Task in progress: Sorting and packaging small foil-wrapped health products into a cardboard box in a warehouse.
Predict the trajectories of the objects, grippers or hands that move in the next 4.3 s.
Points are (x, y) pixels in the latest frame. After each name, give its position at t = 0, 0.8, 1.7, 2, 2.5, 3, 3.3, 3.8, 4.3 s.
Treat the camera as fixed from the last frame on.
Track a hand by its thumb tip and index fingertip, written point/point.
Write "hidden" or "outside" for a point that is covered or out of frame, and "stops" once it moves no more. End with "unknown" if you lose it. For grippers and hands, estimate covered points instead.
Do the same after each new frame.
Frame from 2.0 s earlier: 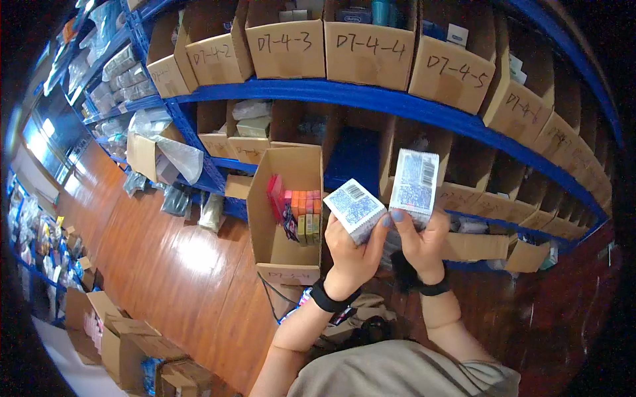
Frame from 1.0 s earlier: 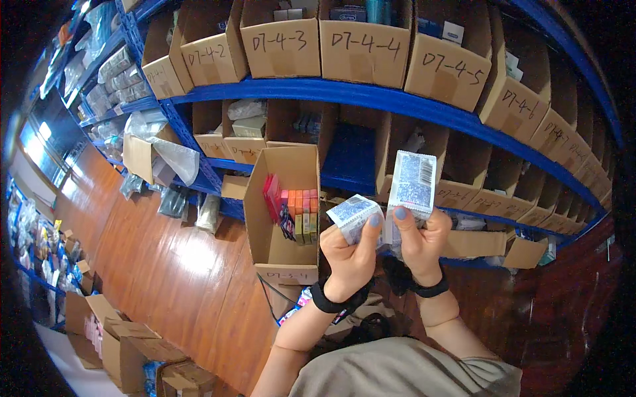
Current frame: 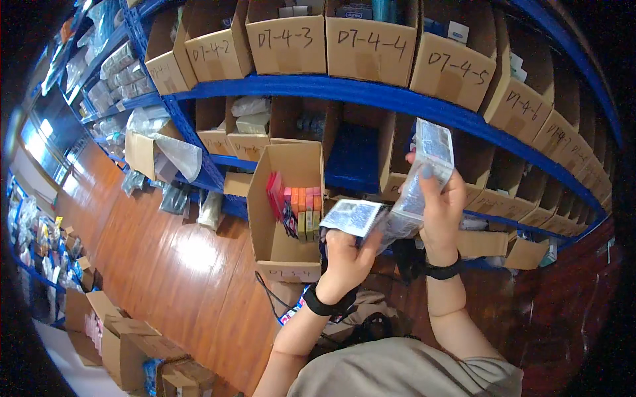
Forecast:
blue and white foil sachet strip: (353, 218) (362, 219) (354, 211) (359, 217) (366, 224) (362, 221) (348, 227) (370, 222) (359, 220)
blue and white foil sachet strip: (430, 159) (415, 204) (399, 195) (403, 217) (408, 226) (405, 222) (420, 226) (425, 179) (396, 217)
left hand: (376, 224)/(379, 213) (372, 221)/(371, 214) (356, 215)/(360, 203) (374, 232)/(371, 218) (366, 233)/(366, 220) (371, 231)/(372, 216) (358, 225)/(361, 219) (370, 229)/(375, 218) (374, 219)/(381, 217)
right hand: (423, 164)/(413, 158) (398, 217)/(394, 216) (378, 221)/(381, 202) (387, 222)/(387, 209) (392, 228)/(393, 215) (387, 223)/(387, 212) (405, 220)/(402, 217) (411, 175)/(414, 163) (383, 217)/(383, 208)

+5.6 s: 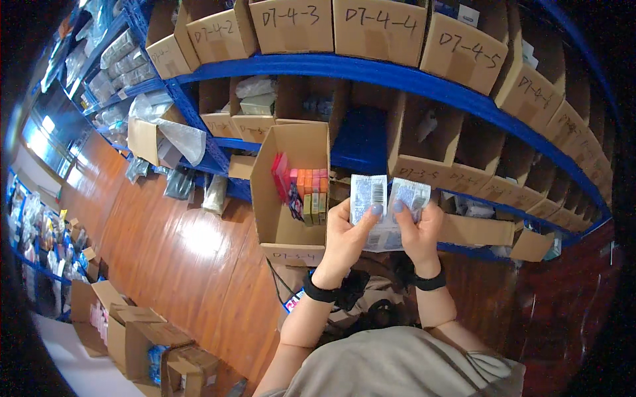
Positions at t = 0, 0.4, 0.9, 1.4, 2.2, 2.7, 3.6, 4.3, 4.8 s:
blue and white foil sachet strip: (369, 200) (360, 202) (331, 248) (360, 222) (317, 255) (301, 314) (158, 324) (163, 296) (246, 286)
blue and white foil sachet strip: (408, 200) (413, 210) (467, 195) (452, 208) (369, 242) (350, 318) (306, 315) (310, 293) (328, 283)
open cardboard box of colorful products: (292, 193) (292, 193) (292, 193) (292, 193) (292, 193) (292, 193) (292, 193) (292, 193) (315, 192)
left hand: (374, 204)/(379, 202) (362, 205)/(367, 200) (322, 268)/(337, 266) (358, 233)/(372, 221) (327, 293)/(325, 242) (305, 345)/(289, 330) (118, 376)/(109, 327) (180, 296)/(164, 282) (269, 292)/(253, 273)
right hand: (393, 204)/(392, 196) (401, 207)/(404, 198) (469, 187)/(469, 176) (462, 212)/(441, 169) (350, 278)/(336, 223) (355, 297)/(352, 235) (332, 307)/(312, 290) (317, 276)/(305, 241) (355, 258)/(358, 245)

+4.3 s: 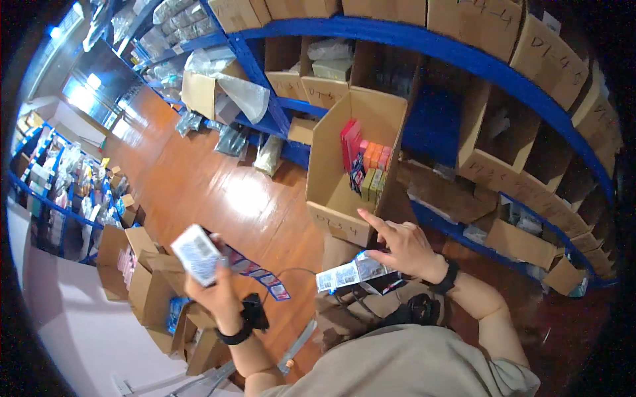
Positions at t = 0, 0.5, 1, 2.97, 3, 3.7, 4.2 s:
blue and white foil sachet strip: (202, 255) (299, 257) (293, 227) (383, 248) (381, 248) (358, 239) (352, 247)
blue and white foil sachet strip: (356, 272) (375, 264) (367, 260) hidden hidden (362, 258) (362, 258)
open cardboard box of colorful products: (356, 166) (382, 168) stops
left hand: (221, 257)/(206, 241) (322, 267)/(308, 244) (289, 248)/(307, 216) (363, 270)/(362, 265) (363, 271)/(361, 266) (352, 257)/(349, 253) (357, 261)/(346, 246)
right hand: (368, 256)/(364, 217) (409, 245)/(415, 232) (413, 268)/(409, 228) (399, 180)/(397, 174) (394, 182)/(392, 175) (368, 247)/(364, 225) (365, 251)/(368, 245)

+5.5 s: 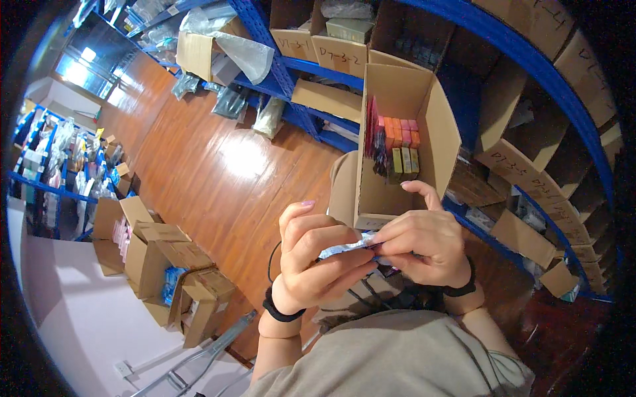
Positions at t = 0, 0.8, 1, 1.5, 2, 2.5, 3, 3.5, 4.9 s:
blue and white foil sachet strip: (356, 245) (358, 241) (362, 237) (392, 201) (352, 231) (370, 231) (377, 232) (368, 240) (371, 231)
left hand: (369, 263)/(366, 255) (366, 254)/(365, 251) (362, 248)/(363, 247) (361, 233)/(360, 213) (334, 220)/(344, 211) (372, 233)/(369, 218) (366, 234)/(343, 199) (377, 252)/(372, 244) (364, 232)/(367, 228)
right hand: (380, 259)/(386, 251) (377, 256)/(383, 247) (374, 250)/(378, 244) (419, 184)/(420, 178) (359, 271)/(358, 271) (368, 236)/(369, 207) (368, 213)/(362, 193) (376, 202)/(360, 198) (378, 235)/(387, 232)

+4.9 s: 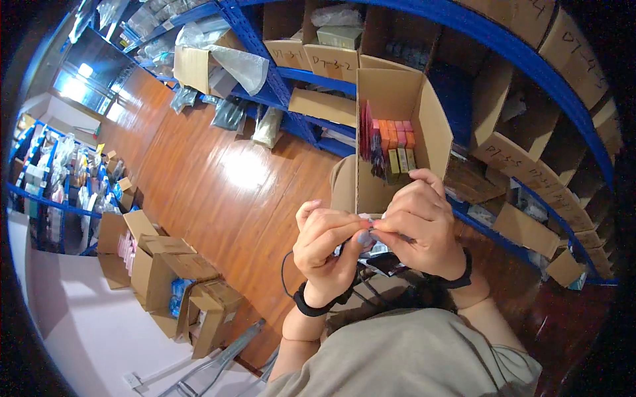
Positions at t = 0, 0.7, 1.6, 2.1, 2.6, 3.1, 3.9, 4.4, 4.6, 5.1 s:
blue and white foil sachet strip: (369, 228) (363, 221) (365, 243) (364, 259) (334, 263) (327, 253) (320, 226) (340, 226) (354, 205) (374, 226)
small stack of foil sachets: hidden hidden (392, 207) (418, 251) (438, 250) (498, 137) (454, 104) (450, 101) stops
left hand: (362, 230)/(365, 226) (350, 221)/(344, 197) (368, 239)/(357, 247) (382, 255)/(374, 257) (385, 274)/(377, 280) (312, 243)/(320, 242) (262, 224)/(275, 224) (305, 215)/(302, 195) (361, 237)/(329, 198) (378, 243)/(375, 219)
right hand: (376, 232)/(385, 229) (381, 205)/(393, 200) (387, 219)/(389, 169) (386, 267)/(381, 257) (413, 267)/(408, 263) (496, 122)/(486, 112) (456, 103)/(460, 96) (373, 268)/(362, 240) (372, 249)/(370, 230) (372, 249)/(375, 231)

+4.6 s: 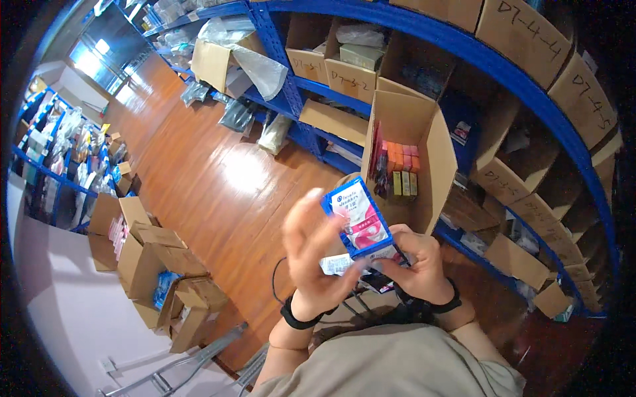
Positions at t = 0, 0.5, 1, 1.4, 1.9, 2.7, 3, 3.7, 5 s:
blue and white foil sachet strip: (359, 220) (376, 242) (372, 224) (388, 279) (388, 275) (380, 257) (381, 251) (388, 276) (380, 257)
left hand: (364, 251)/(341, 211) (378, 259)/(378, 236) (372, 257)/(360, 219) (346, 275)/(362, 278) (377, 277)/(378, 264) (378, 274)/(380, 274) (378, 276)/(374, 275) (387, 311)/(395, 318) (379, 275)/(387, 267)
right hand: (371, 264)/(372, 246) (372, 264)/(377, 248) (381, 262)/(382, 251) (385, 256)/(377, 248) (396, 265)/(382, 265) (391, 270)/(401, 268) (393, 271)/(405, 267) (424, 291)/(394, 263) (404, 265)/(414, 252)

